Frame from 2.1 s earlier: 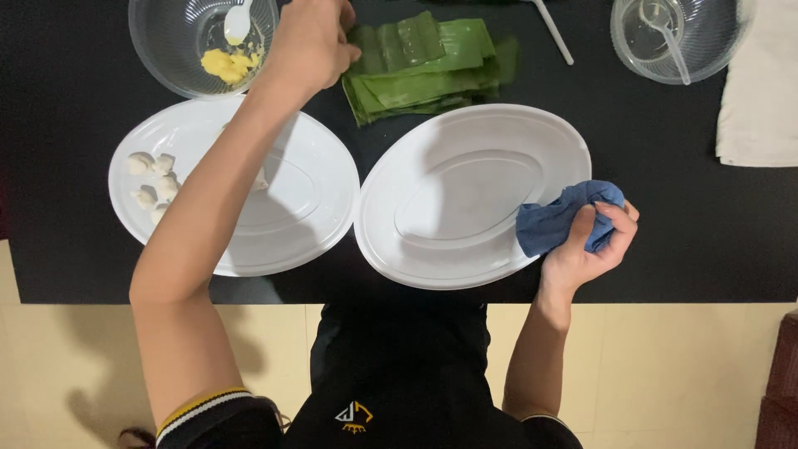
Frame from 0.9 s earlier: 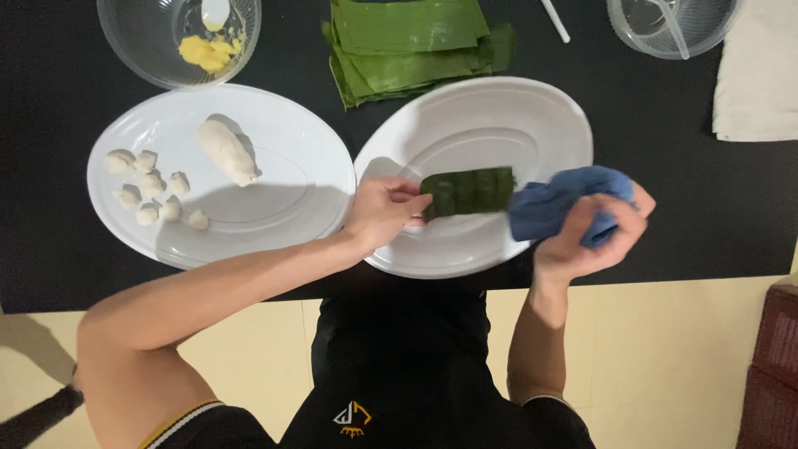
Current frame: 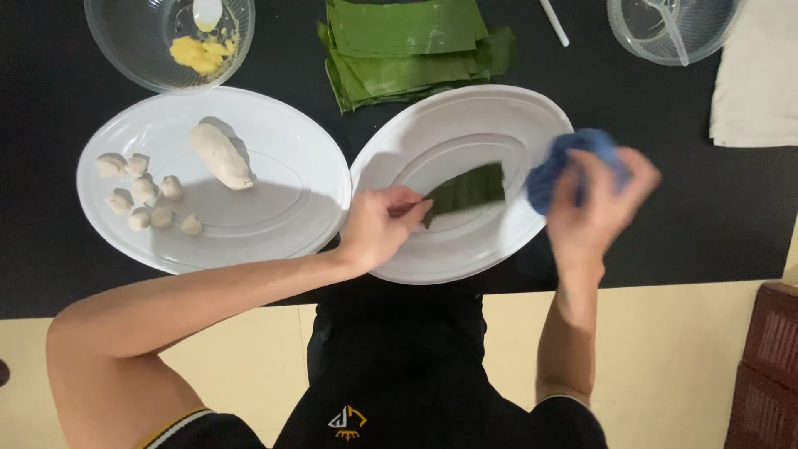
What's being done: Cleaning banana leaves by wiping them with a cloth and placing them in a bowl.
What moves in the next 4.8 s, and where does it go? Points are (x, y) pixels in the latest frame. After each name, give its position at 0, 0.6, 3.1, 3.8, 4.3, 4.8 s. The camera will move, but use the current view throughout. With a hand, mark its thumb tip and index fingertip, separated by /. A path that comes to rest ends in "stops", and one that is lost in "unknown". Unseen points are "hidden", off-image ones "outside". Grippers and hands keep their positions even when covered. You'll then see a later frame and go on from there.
blue cloth: (571, 168) (433, 195) (513, 183) (513, 183) (513, 183) (504, 175)
short dark banana leaf piece: (465, 191) (464, 170) hidden hidden hidden hidden
banana leaf strip: (407, 27) (407, 27) (407, 27) (410, 18) (402, 17) (388, 16)
left hand: (427, 206)/(428, 200) (406, 221)/(409, 216) unknown
right hand: (577, 171)/(575, 158) (435, 195)/(427, 181) (425, 361)/(475, 415) (422, 397)/(433, 410) (521, 174)/(535, 162) (481, 185)/(527, 144)

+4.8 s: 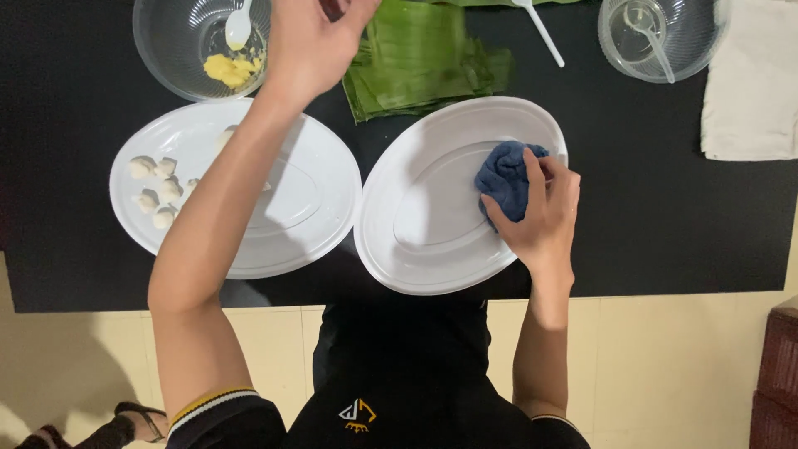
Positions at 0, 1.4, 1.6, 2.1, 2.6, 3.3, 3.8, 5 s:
blue cloth: (506, 178) (495, 194) (495, 194) (509, 183) (563, 169) (527, 243) (519, 252) (538, 214)
banana leaf strip: (409, 37) (420, 11) (448, 128) (447, 169) (462, 190) (551, 184) (568, 202) (472, 182)
left hand: outside/(338, 16) (383, 48)/(363, 12) (417, 80)/(421, 66) (403, 157)/(404, 171) (411, 206)/(416, 210) (506, 166)/(489, 180) (542, 182)/(531, 196) (435, 178)/(427, 196)
right hand: (486, 193)/(528, 154) (444, 7)/(483, 12) (423, 96)/(461, 89) (491, 205)/(513, 149) (562, 183)/(575, 140) (554, 254)/(559, 225) (550, 280)/(564, 252) (532, 213)/(537, 196)

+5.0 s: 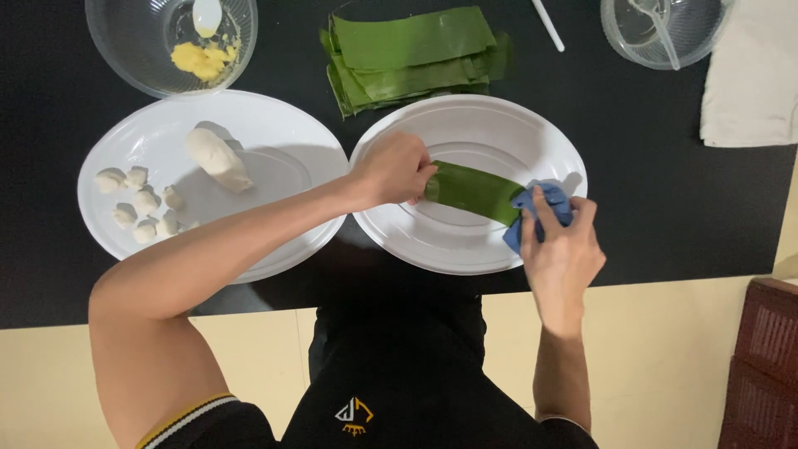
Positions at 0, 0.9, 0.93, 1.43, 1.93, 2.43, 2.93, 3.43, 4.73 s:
blue cloth: (539, 212) (465, 189) (477, 190) (579, 199) (543, 215) (598, 234) (588, 226) (586, 224) (581, 229)
banana leaf strip: (475, 191) (474, 180) (472, 182) (474, 185) (473, 188) (475, 47) hidden hidden hidden
banana leaf strip: (411, 37) (411, 37) (411, 37) (411, 37) (411, 37) (411, 37) (411, 37) (411, 37) (417, 20)
left hand: (430, 175)/(422, 194) (404, 200)/(393, 211) (405, 200)/(392, 213) (393, 201)/(383, 223) (392, 204)/(382, 224) (387, 39)/(374, 78) unknown
right hand: (532, 210)/(537, 193) (457, 191)/(456, 167) (464, 192)/(465, 167) (566, 205)/(567, 182) (533, 219)/(533, 201) (617, 236)/(632, 213) (600, 223)/(618, 207) (597, 224)/(612, 207) (590, 225)/(602, 207)

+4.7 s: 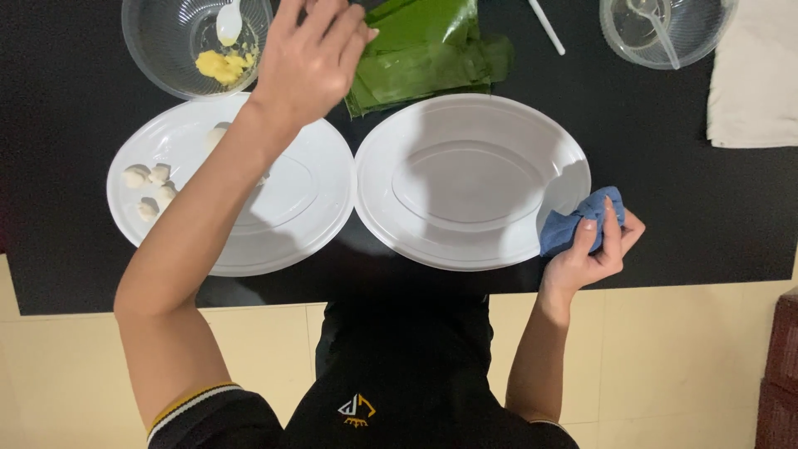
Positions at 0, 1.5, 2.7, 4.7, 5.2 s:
blue cloth: (581, 222) (586, 222) (595, 207) (578, 219) (575, 218)
banana leaf strip: (418, 22) (465, 199) (484, 187) hidden hidden
left hand: (374, 21)/(350, 37) (421, 187)/(413, 178) (415, 183)/(440, 181) unknown
right hand: (591, 219)/(603, 201) (592, 218)/(607, 204) (593, 200)/(600, 177) (589, 218)/(604, 204) (586, 214)/(599, 201)

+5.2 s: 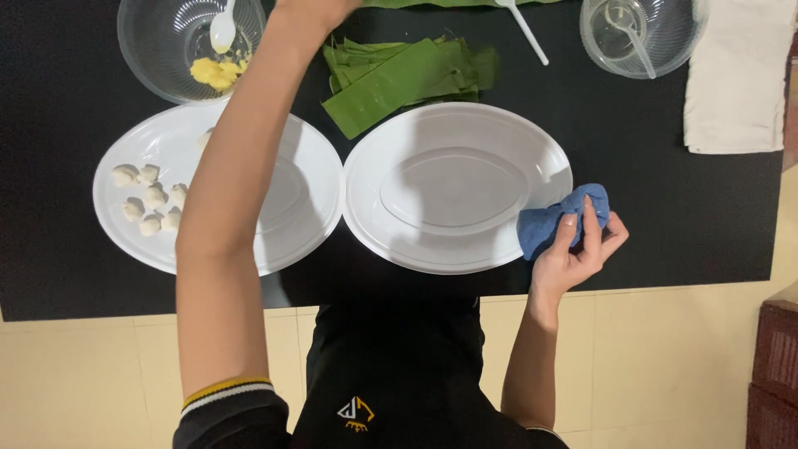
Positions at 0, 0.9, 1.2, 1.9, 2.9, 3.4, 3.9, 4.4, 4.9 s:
blue cloth: (561, 220) (560, 218) (560, 220) (565, 221) (516, 213) (442, 192) (528, 200) (484, 203) (626, 256)
banana leaf strip: (389, 86) (389, 86) (394, 85) (465, 182) (456, 186) (456, 190) (457, 187) (452, 187) (467, 188)
right hand: (571, 215)/(584, 203) (574, 214)/(582, 202) (573, 215)/(582, 202) (577, 218)/(592, 207) (518, 212)/(507, 194) (440, 198)/(424, 178) (514, 209)/(497, 190) (485, 214)/(466, 195) (656, 265)/(671, 242)

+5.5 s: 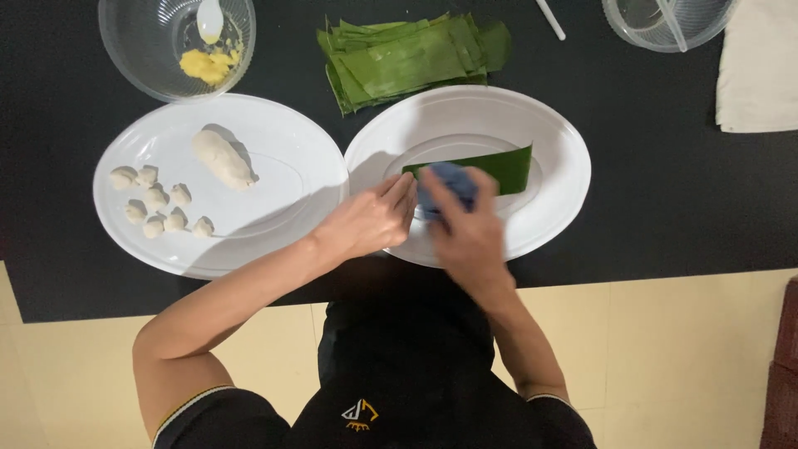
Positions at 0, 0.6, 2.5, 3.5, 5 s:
blue cloth: (446, 191) (543, 194) (589, 214) stops
banana leaf strip: (399, 59) (399, 59) (399, 59) (399, 59) (413, 149)
right hand: (438, 219)/(431, 177) (520, 198)/(528, 178) (602, 203)/(604, 191) (599, 203)/(597, 191) (596, 204)/(598, 191)

